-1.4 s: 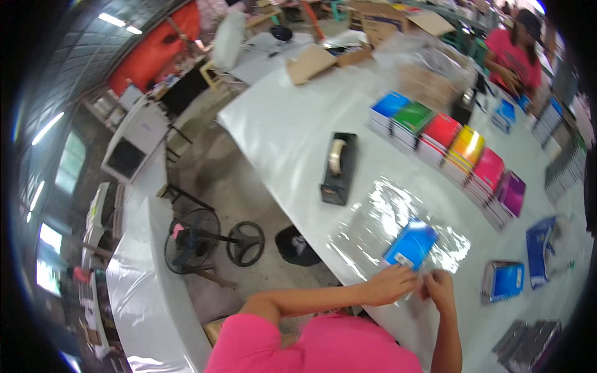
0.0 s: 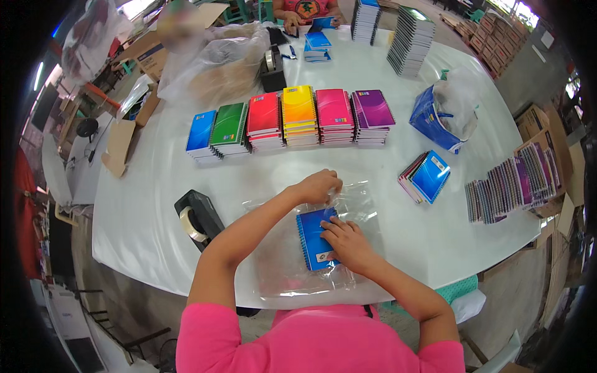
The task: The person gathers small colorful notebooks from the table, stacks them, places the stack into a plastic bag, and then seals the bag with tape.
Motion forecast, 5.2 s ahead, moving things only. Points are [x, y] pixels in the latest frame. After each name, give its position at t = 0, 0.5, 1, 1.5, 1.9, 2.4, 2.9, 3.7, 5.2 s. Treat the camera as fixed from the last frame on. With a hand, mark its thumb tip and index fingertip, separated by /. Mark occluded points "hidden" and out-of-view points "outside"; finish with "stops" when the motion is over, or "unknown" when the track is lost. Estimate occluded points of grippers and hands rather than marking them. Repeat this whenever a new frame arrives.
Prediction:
clear plastic wrapping bag: [319, 239] [315, 239] [318, 240] [320, 240] [324, 241] [325, 243] [323, 246] [329, 248] [328, 252]
left hand: [330, 202]/[338, 192] [281, 220]/[282, 210] [325, 247]/[319, 246] [330, 250]/[322, 251] [334, 251]/[325, 249] [220, 261]/[225, 266] [335, 230]/[325, 228] [310, 251]/[307, 235] [218, 265]/[225, 270]
right hand: [329, 258]/[323, 237] [329, 258]/[320, 230] [329, 258]/[318, 216] [310, 224]/[296, 193] [342, 238]/[332, 232] [338, 236]/[341, 229] [331, 247]/[323, 205] [345, 247]/[339, 237] [344, 240]/[333, 235]

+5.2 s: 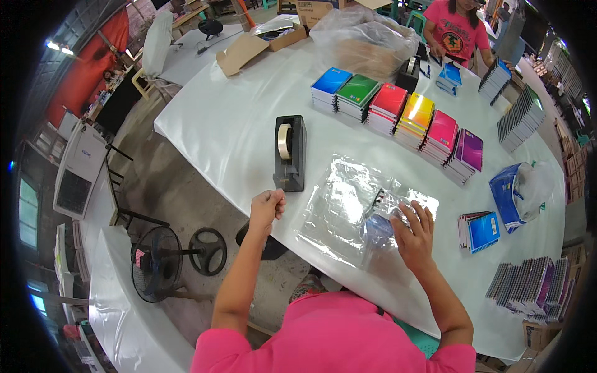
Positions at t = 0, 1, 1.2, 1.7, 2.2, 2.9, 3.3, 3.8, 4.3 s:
stack of small spiral notebooks with blue cover: [386, 216] [386, 223] [385, 211] [387, 221] [378, 223] [379, 222] [379, 218] [378, 225] [374, 224]
clear plastic wrapping bag: [383, 227] [385, 227] [384, 213] [388, 219] [378, 223] [379, 224] [377, 225] [377, 229] [372, 231]
left hand: [276, 188]/[277, 197] [391, 267]/[387, 259] [378, 241]/[378, 227] [370, 243]/[364, 221] [354, 271]/[365, 261] [359, 237]/[365, 225] [370, 227]/[372, 194] [364, 238]/[370, 227] [327, 210]/[321, 193]
right hand: [396, 230]/[393, 218] [365, 216]/[371, 174] [396, 226]/[402, 183] [423, 227]/[418, 217] [388, 242]/[383, 228] [375, 241]/[377, 234] [378, 228]/[390, 208] [383, 231]/[380, 221] [379, 239]/[369, 220]

